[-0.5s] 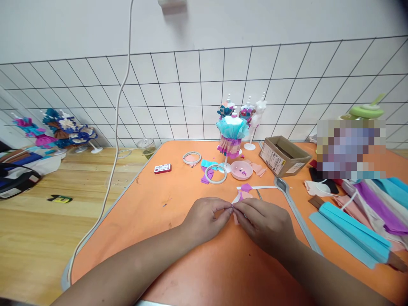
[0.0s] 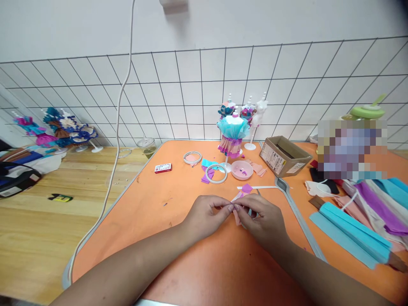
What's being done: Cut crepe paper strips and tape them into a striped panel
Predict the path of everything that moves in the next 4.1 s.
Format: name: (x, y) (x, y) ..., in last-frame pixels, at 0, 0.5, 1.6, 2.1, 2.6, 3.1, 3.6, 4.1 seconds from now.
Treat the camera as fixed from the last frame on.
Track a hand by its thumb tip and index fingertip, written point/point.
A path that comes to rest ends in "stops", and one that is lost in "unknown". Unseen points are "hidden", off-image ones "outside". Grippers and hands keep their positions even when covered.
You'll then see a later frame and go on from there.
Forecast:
striped purple, pink and blue crepe paper panel: (237, 212) (236, 219) stops
left hand: (233, 207)/(238, 212) (227, 208)/(232, 215) (230, 207)/(233, 217) (229, 208)/(234, 216) (232, 207)/(235, 220) (231, 207)/(234, 217) (226, 211)/(234, 220) (228, 210)/(232, 223)

